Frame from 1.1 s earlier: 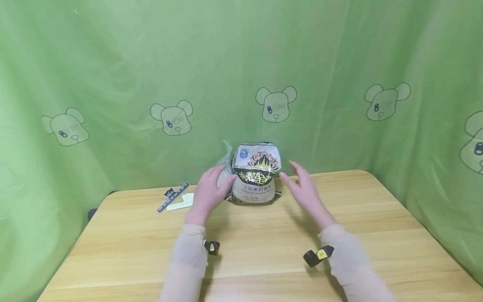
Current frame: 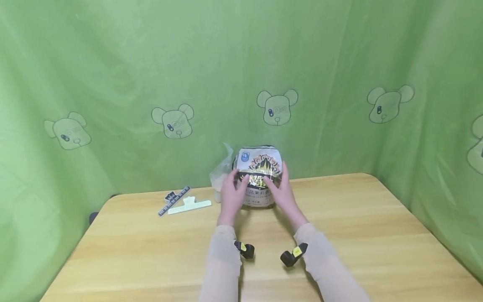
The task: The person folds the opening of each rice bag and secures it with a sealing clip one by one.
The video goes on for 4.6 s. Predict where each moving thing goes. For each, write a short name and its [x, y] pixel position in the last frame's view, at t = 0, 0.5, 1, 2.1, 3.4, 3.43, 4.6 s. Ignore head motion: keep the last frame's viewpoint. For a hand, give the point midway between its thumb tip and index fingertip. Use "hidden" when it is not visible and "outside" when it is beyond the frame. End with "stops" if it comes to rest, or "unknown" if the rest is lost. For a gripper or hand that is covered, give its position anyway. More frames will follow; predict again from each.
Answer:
large printed rice bag: [257, 177] [258, 178] [258, 178] [266, 181] [275, 189] [275, 189] [290, 205]
left hand: [254, 171] [256, 173] [256, 174] [264, 177] [273, 186] [274, 186] [288, 202]
right hand: [286, 168] [286, 170] [286, 170] [292, 173] [303, 181] [304, 181] [318, 197]

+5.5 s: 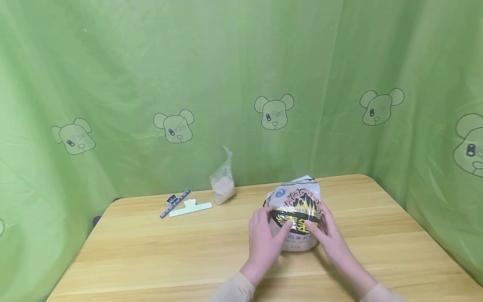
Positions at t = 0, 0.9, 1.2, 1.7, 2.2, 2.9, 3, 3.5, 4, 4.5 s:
left hand: [293, 212] [293, 213] [291, 210] [283, 206] [266, 194] [266, 175] [269, 174] [278, 178] [281, 180] [283, 183]
right hand: [323, 207] [327, 209] [328, 209] [340, 200] [352, 190] [331, 167] [321, 168] [303, 181] stops

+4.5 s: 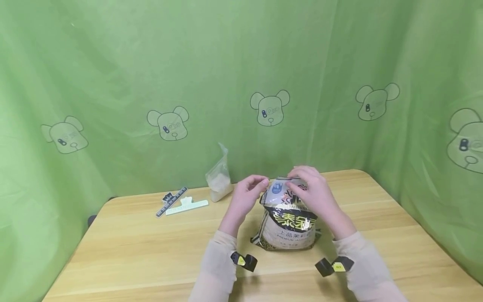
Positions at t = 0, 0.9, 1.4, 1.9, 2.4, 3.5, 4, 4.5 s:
left hand: [279, 180] [284, 183] [286, 187] [287, 189] [286, 189] [295, 184] [291, 187] [283, 193]

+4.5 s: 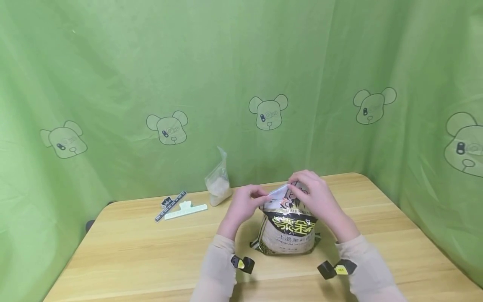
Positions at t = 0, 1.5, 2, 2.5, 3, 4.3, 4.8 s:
left hand: [282, 197] [284, 193] [291, 189] [286, 192] [278, 196] [248, 192] [226, 190]

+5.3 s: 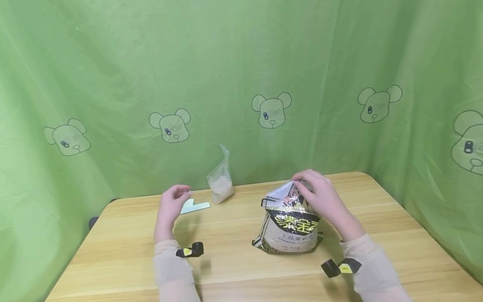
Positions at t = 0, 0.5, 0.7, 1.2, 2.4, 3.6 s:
left hand: [203, 189] [182, 195] [177, 197] [174, 196] [182, 199] [173, 205]

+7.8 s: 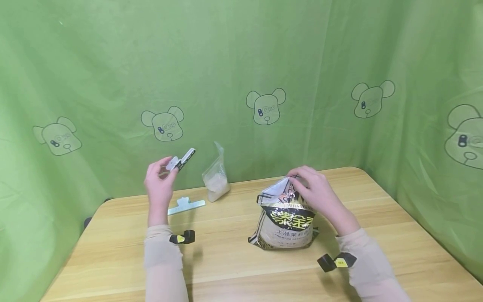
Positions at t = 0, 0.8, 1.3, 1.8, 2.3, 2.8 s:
dark patterned sealing clip: [178, 164] [201, 167] [211, 171] [217, 175] [227, 178] [233, 181]
left hand: [187, 163] [209, 165] [218, 170] [226, 173] [236, 176] [244, 179]

